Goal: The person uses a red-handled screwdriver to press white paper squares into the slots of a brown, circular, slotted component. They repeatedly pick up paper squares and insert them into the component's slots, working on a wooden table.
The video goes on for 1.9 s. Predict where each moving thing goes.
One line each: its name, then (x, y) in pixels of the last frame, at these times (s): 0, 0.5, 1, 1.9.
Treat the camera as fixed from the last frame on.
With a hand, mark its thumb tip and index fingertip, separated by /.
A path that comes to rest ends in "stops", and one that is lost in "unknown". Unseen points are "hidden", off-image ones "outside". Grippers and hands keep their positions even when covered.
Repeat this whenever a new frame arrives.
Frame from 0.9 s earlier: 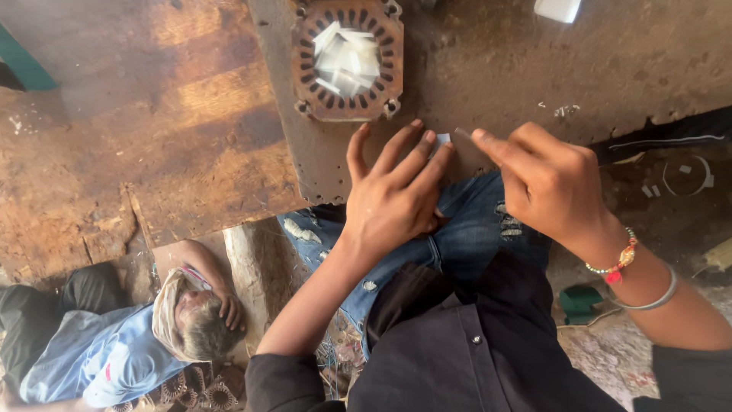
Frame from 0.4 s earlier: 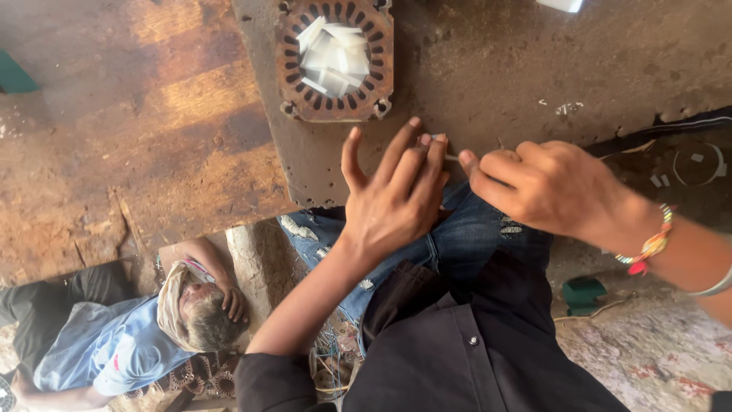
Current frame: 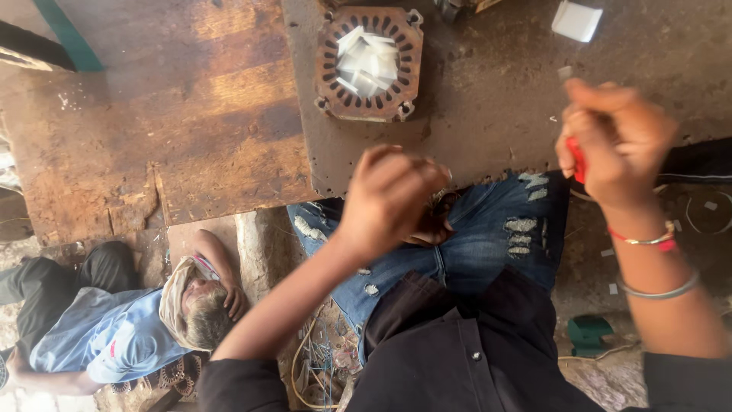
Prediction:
white paper square: (576, 21) (576, 21) (576, 21) (508, 119)
left hand: (420, 177)/(435, 167) (340, 42)/(353, 30) (330, 70)/(366, 36) (476, 170)/(490, 127)
right hand: (568, 118)/(559, 106) (577, 131)/(571, 112) (572, 138)/(567, 119) (584, 137)/(568, 125)

